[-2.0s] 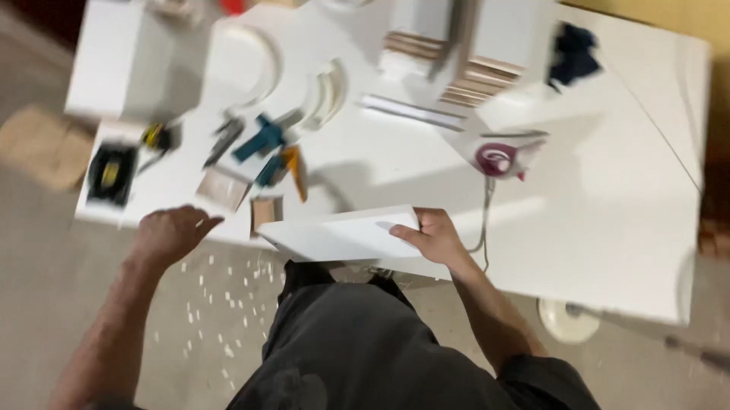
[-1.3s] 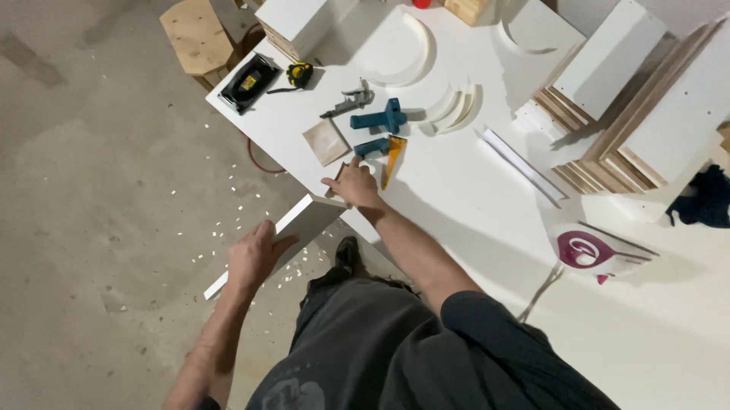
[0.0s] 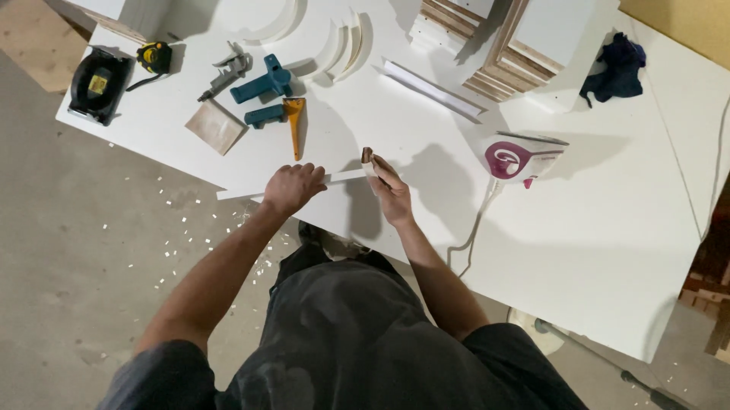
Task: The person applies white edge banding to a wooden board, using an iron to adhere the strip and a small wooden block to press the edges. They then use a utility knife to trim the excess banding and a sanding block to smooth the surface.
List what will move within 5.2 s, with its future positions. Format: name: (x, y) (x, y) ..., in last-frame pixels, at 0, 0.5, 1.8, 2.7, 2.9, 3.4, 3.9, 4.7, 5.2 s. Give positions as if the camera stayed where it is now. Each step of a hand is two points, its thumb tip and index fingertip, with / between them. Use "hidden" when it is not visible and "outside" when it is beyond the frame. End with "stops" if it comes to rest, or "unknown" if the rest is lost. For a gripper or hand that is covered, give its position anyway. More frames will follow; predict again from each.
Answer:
long white board: (292, 184) (292, 186) (294, 184) (294, 184) (294, 183) (294, 188) (316, 187) (286, 191) (287, 186)
small wooden block: (371, 163) (376, 161) (398, 176) stops
folded sandpaper wrap: (370, 172) (373, 170) (404, 177) stops
left hand: (325, 189)/(313, 178) (324, 190)/(313, 180) (324, 187)/(313, 177) (325, 187)/(314, 178) (327, 186)/(315, 177) (323, 186)/(315, 178) (319, 191)/(295, 188) (269, 184)/(270, 192) (333, 194)/(321, 178)
right hand: (371, 178)/(373, 162) (372, 177)/(375, 161) (360, 171)/(366, 166) (365, 177)/(374, 182) (366, 165)/(369, 170) (377, 170)/(377, 151) (376, 174)/(377, 177) (345, 177)/(348, 184) (354, 158)/(359, 178)

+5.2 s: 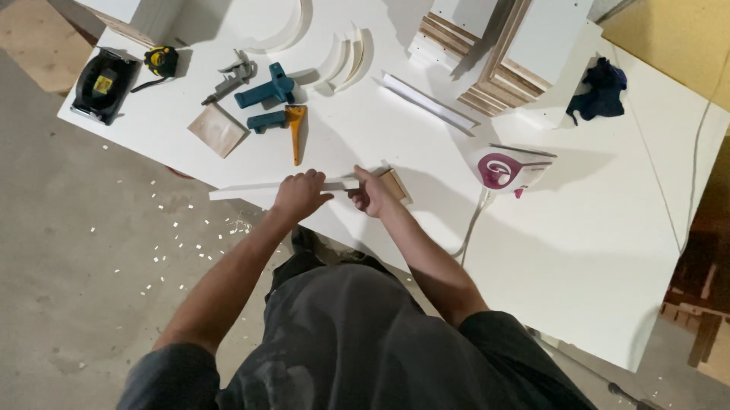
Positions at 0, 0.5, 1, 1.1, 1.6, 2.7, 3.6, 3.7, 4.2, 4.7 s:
long white board: (285, 189) (282, 179) (283, 179) (283, 179) (283, 180) (283, 181) (285, 181) (284, 181) (287, 185) (368, 189)
small wooden block: (392, 184) (381, 170) (366, 163) (362, 161) (362, 163) (388, 179) (396, 180) stops
folded sandpaper wrap: (397, 184) (377, 172) (364, 170) (360, 169) (361, 170) (390, 178) (397, 180) stops
left hand: (331, 198)/(319, 183) (326, 184)/(318, 175) (326, 184)/(318, 175) (327, 183)/(319, 174) (326, 184)/(319, 176) (326, 184)/(318, 176) (328, 184)/(319, 176) (329, 184)/(320, 176) (328, 184)/(316, 174) (347, 200)/(343, 175)
right hand: (351, 165)/(356, 184) (377, 181)/(381, 171) (363, 172)/(367, 159) (359, 171)/(363, 159) (357, 173)/(361, 160) (381, 182)/(383, 171) (358, 167)/(359, 176) (365, 164)/(363, 172) (365, 193)/(368, 191) (370, 201)/(377, 183)

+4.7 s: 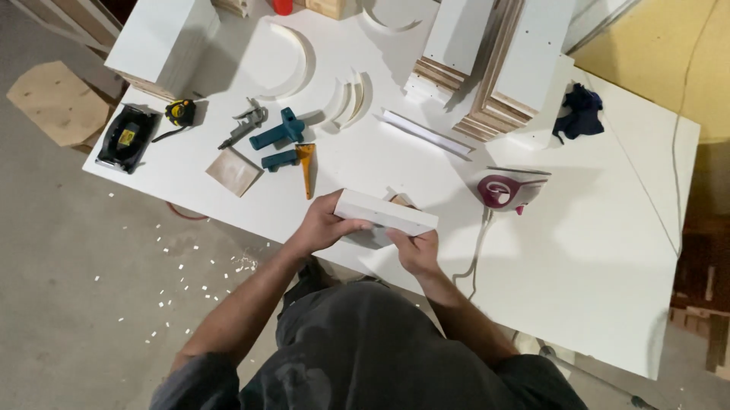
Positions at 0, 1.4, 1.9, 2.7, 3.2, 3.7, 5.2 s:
long white board: (386, 216) (544, 210) (693, 114) (552, 92) stops
small wooden block: (403, 202) (403, 202) (403, 202) (403, 202) (403, 202) (403, 202) (407, 155)
folded sandpaper wrap: (399, 198) (399, 198) (399, 198) (399, 198) (399, 198) (399, 198) (408, 154)
short white board: (459, 32) (459, 32) (459, 32) (459, 32) (459, 32) outside (382, 162)
left hand: (368, 227)/(363, 205) (493, 219)/(475, 220) (524, 212)/(521, 203) (386, 223)/(375, 224) (423, 61)/(404, 63) (414, 49)/(403, 50) (354, 200)/(343, 193)
right hand: (388, 227)/(394, 210) (609, 231)/(558, 222) (684, 143)/(697, 144) (550, 109)/(568, 108) (565, 163)/(557, 161) (431, 200)/(426, 207) (407, 172)/(409, 150)

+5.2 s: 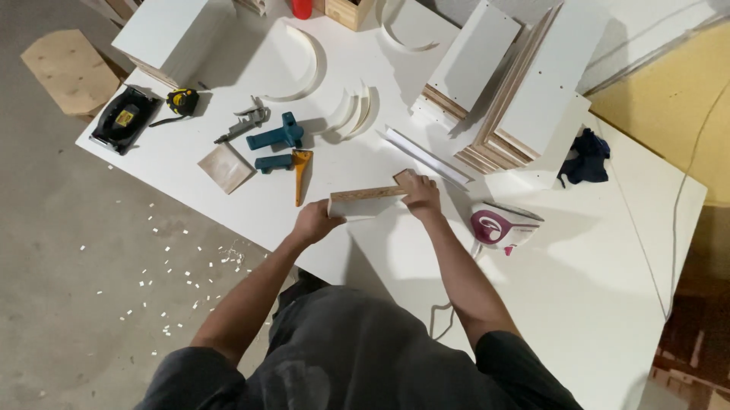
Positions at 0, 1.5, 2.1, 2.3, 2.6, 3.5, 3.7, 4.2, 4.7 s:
folded sandpaper wrap: (407, 181) (426, 194) stops
short white board: (367, 203) (372, 216) (372, 225) (374, 226) (374, 222) (376, 222) (377, 228) (374, 227) (368, 226)
white edge banding strip: hidden (373, 202) (372, 208) (371, 210) (373, 210) (375, 209) (351, 212) hidden hidden
long folded white paper strip: (425, 157) (425, 157) (425, 157) (425, 157) (425, 157) (438, 193) (428, 212) (422, 211) (409, 211)
left hand: (345, 220)/(335, 211) (338, 197)/(337, 204) (343, 213)/(330, 203) (344, 223)/(352, 203) (342, 217)/(349, 212) (342, 216)/(347, 211) (345, 219)/(350, 205) (345, 217)/(353, 212) (332, 224)/(336, 199)
right hand: (404, 197)/(410, 176) (387, 219)/(391, 202) (399, 216)/(401, 211) (399, 217)/(402, 212) (401, 218)/(403, 211) (456, 184)/(448, 174) (445, 197)/(446, 200) (395, 220)/(394, 207) (385, 220)/(385, 218)

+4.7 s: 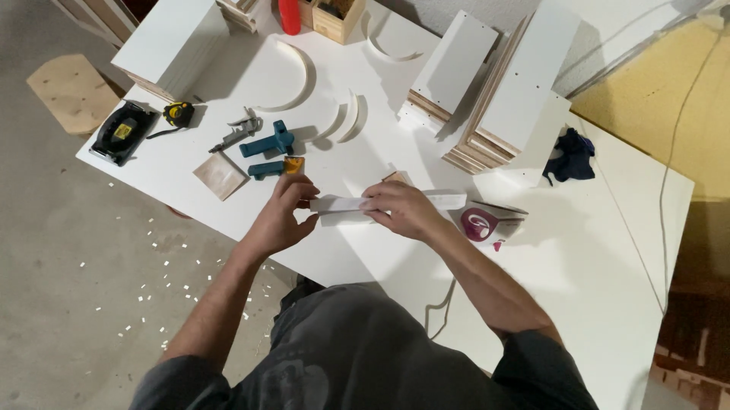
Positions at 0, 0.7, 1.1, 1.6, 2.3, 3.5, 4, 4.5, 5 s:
long folded white paper strip: (389, 203) (386, 205) (382, 204) (379, 197) (378, 198) (327, 199) (332, 200) stops
purple and white clothes iron: (489, 223) (489, 223) (489, 223) (489, 223) (525, 225) (354, 200) (313, 200) (380, 198) (373, 196)
left hand: (314, 217)/(316, 191) (328, 214)/(332, 208) (348, 215)/(343, 200) (345, 209)/(338, 194) (345, 211)/(336, 196) (349, 212)/(340, 197) stops
right hand: (366, 212)/(366, 210) (380, 211)/(375, 208) (379, 209)/(376, 206) (512, 269)/(541, 267) (529, 234)/(536, 245) (348, 194)/(382, 178) (303, 198)/(336, 178) (377, 195)/(409, 177) (367, 195)/(399, 179)

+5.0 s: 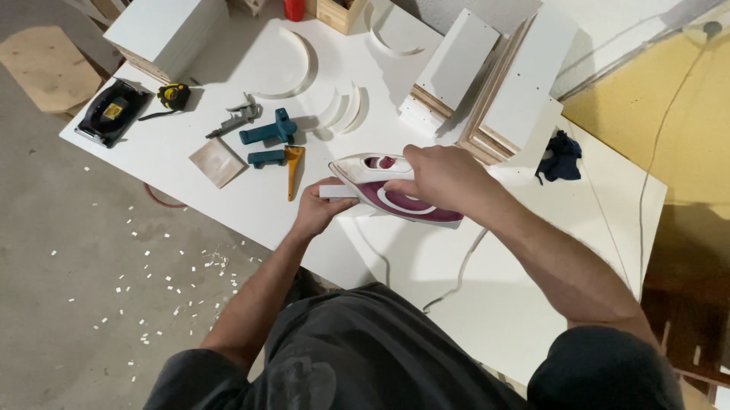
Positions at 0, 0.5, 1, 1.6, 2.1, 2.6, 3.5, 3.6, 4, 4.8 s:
long folded white paper strip: (341, 191) (348, 192) (356, 193) (342, 192) (330, 191) (387, 192) (382, 189) (382, 188) (403, 166) (420, 135)
purple and white clothes iron: (396, 188) (344, 187) (420, 187) (363, 185) (381, 184) (523, 194) (489, 238) (488, 238) (493, 236) (493, 236)
right hand: (387, 187)/(416, 172) (332, 188)/(357, 170) (415, 185)/(440, 168) (352, 188)/(378, 169) (375, 185)/(396, 167) (514, 215)/(537, 214) (472, 244)/(479, 251) (468, 248)/(475, 258) (452, 172)/(458, 170) (385, 186)/(405, 170)

